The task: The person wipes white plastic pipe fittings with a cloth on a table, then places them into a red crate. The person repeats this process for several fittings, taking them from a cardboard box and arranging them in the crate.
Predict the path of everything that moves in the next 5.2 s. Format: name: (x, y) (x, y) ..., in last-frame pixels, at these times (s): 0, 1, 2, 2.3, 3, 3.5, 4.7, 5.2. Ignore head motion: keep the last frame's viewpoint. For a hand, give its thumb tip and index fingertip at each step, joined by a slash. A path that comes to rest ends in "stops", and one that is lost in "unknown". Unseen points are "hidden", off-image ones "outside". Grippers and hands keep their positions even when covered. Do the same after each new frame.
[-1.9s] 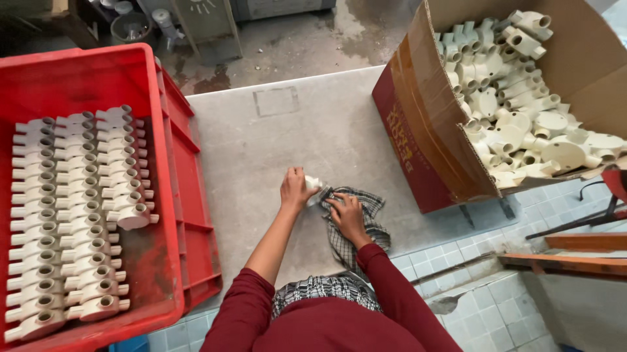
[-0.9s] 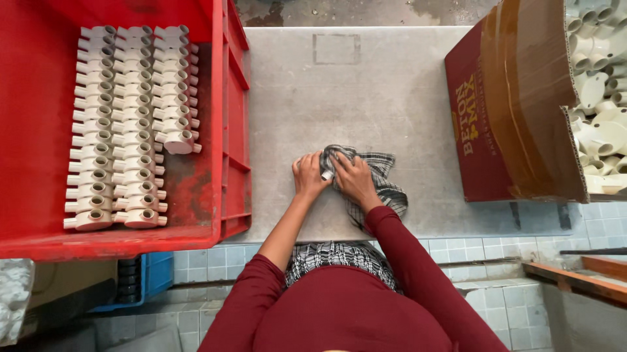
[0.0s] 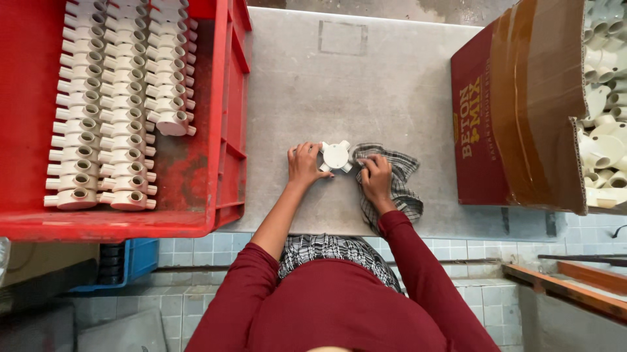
black and white checked cloth: (391, 184) (373, 175) (381, 183) (377, 178) (367, 168) (385, 170) (400, 185) (378, 179)
right hand: (365, 167)/(359, 160) (339, 171)/(330, 157) (350, 169)/(348, 159) (361, 153)/(353, 145) (341, 177)/(333, 166) (359, 158)/(356, 153) (354, 171)/(354, 168) (325, 170)/(322, 163)

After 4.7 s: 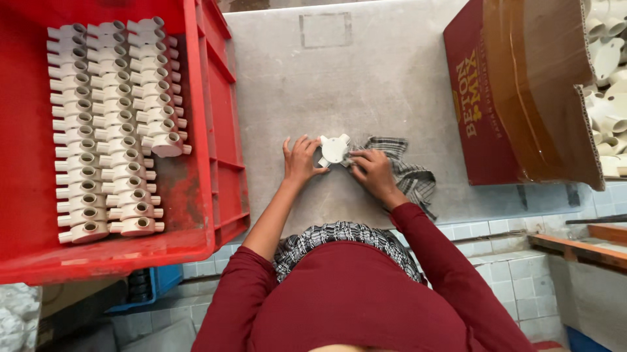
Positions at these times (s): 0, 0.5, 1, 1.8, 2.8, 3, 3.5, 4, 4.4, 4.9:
black and white checked cloth: (400, 173) (379, 170) (372, 166) (367, 157) (361, 156) (365, 156) (378, 169) (366, 151) (370, 162) (384, 172)
white round plastic pipe fitting: (334, 151) (332, 149) (329, 149) (323, 148) hidden hidden (332, 150) (326, 154) (323, 143) (333, 150)
right hand: (351, 165)/(351, 162) (322, 168)/(318, 161) (333, 170)/(324, 163) (324, 162)/(320, 143) (326, 169)/(319, 148) (317, 165)/(318, 141) (346, 171)/(348, 151) (329, 147)/(328, 133) (326, 168)/(325, 147) (353, 168)/(352, 156)

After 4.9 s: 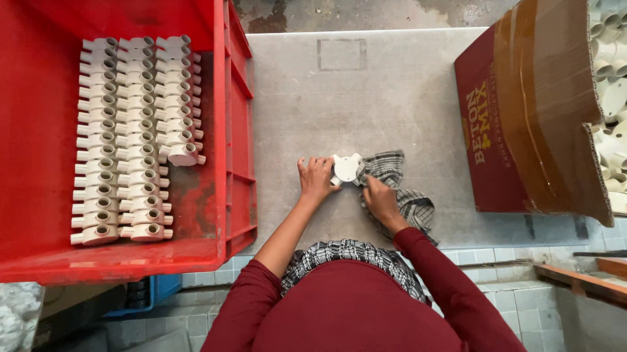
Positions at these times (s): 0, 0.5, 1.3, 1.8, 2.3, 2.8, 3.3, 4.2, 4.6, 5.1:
black and white checked cloth: (396, 194) (391, 181) (394, 187) (399, 190) (403, 196) stops
white round plastic pipe fitting: (345, 169) (344, 168) (345, 168) (347, 170) (347, 171) (327, 156) (224, 132) (140, 160) (167, 163) (180, 169)
left hand: (338, 187)/(332, 162) (339, 187)/(332, 164) (336, 189)/(333, 163) (337, 188)/(333, 164) (346, 187)/(325, 159) (324, 156)/(311, 147) (213, 152)/(181, 128) (72, 139)/(113, 155) (103, 135)/(136, 156) (137, 135)/(170, 162)
right hand: (364, 187)/(363, 175) (359, 174)/(362, 161) (344, 189)/(340, 179) (359, 204)/(351, 192) (372, 178)/(369, 164) (331, 168)/(344, 149) (258, 143)/(258, 108) (143, 139)/(149, 143) (164, 148)/(175, 148) (151, 157)/(173, 155)

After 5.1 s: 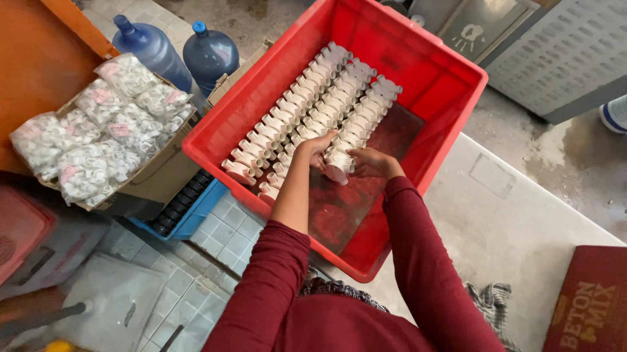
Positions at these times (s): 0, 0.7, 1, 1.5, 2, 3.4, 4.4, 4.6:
left hand: (338, 127)/(325, 155) (340, 130)/(326, 152) (341, 132)/(325, 150) (355, 134)/(332, 149) (443, 144)/(429, 158) outside outside outside
right hand: (343, 151)/(347, 157) (339, 156)/(344, 159) (340, 160)/(344, 164) (340, 167)/(350, 166) (436, 201)/(452, 170) outside outside outside

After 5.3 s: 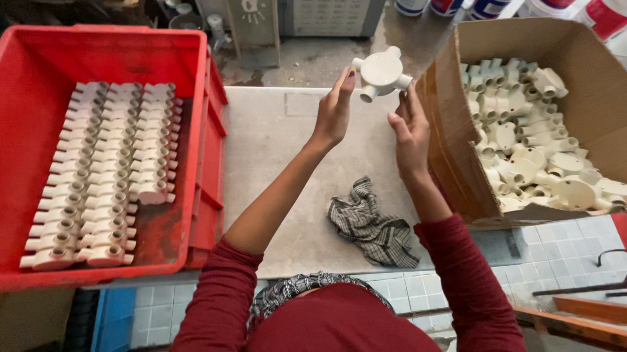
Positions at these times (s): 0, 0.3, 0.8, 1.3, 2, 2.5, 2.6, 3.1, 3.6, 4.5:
black and white checked cloth: (370, 227) (370, 227) (370, 227) (370, 227) (341, 209) (345, 209) (346, 210) (348, 205) (345, 206) (355, 208)
white round plastic pipe fitting: (381, 71) (321, 127) (302, 191) (301, 201) (300, 198) (302, 199) (302, 199) (303, 203) (303, 198) (308, 204)
left hand: (349, 76)/(349, 64) (294, 134)/(294, 128) (289, 200)/(284, 196) (295, 222)/(282, 206) (297, 223)/(292, 197) (299, 219)/(294, 197) (302, 222)/(294, 198) (305, 222)/(294, 197) stops
right hand: (391, 114)/(412, 82) (337, 162)/(345, 135) (327, 206)/(319, 192) (325, 217)/(326, 192) (297, 222)/(287, 215) (292, 212)/(292, 193) (295, 213)/(292, 196) (309, 201)/(301, 189) (300, 212)/(290, 198) (321, 208)/(321, 197)

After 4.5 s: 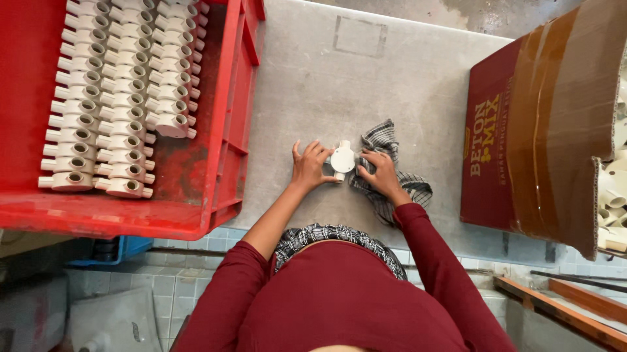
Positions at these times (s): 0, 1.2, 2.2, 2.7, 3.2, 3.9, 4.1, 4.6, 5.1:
black and white checked cloth: (392, 171) (390, 161) (389, 160) (412, 179) (412, 184) (408, 184) (405, 184) (389, 186) (410, 194)
left hand: (337, 182)/(333, 153) (337, 186)/(334, 157) (340, 183)/(332, 155) (340, 182)/(332, 154) (338, 183)/(330, 158) (344, 178)/(347, 156) (346, 178)/(347, 157) stops
right hand: (356, 167)/(358, 155) (350, 148)/(346, 139) (364, 138)/(362, 137) (378, 161)/(374, 150) (368, 175)/(366, 170) (368, 167)/(362, 154) (370, 167)/(360, 154) (349, 170)/(348, 166) (376, 177)/(375, 169)

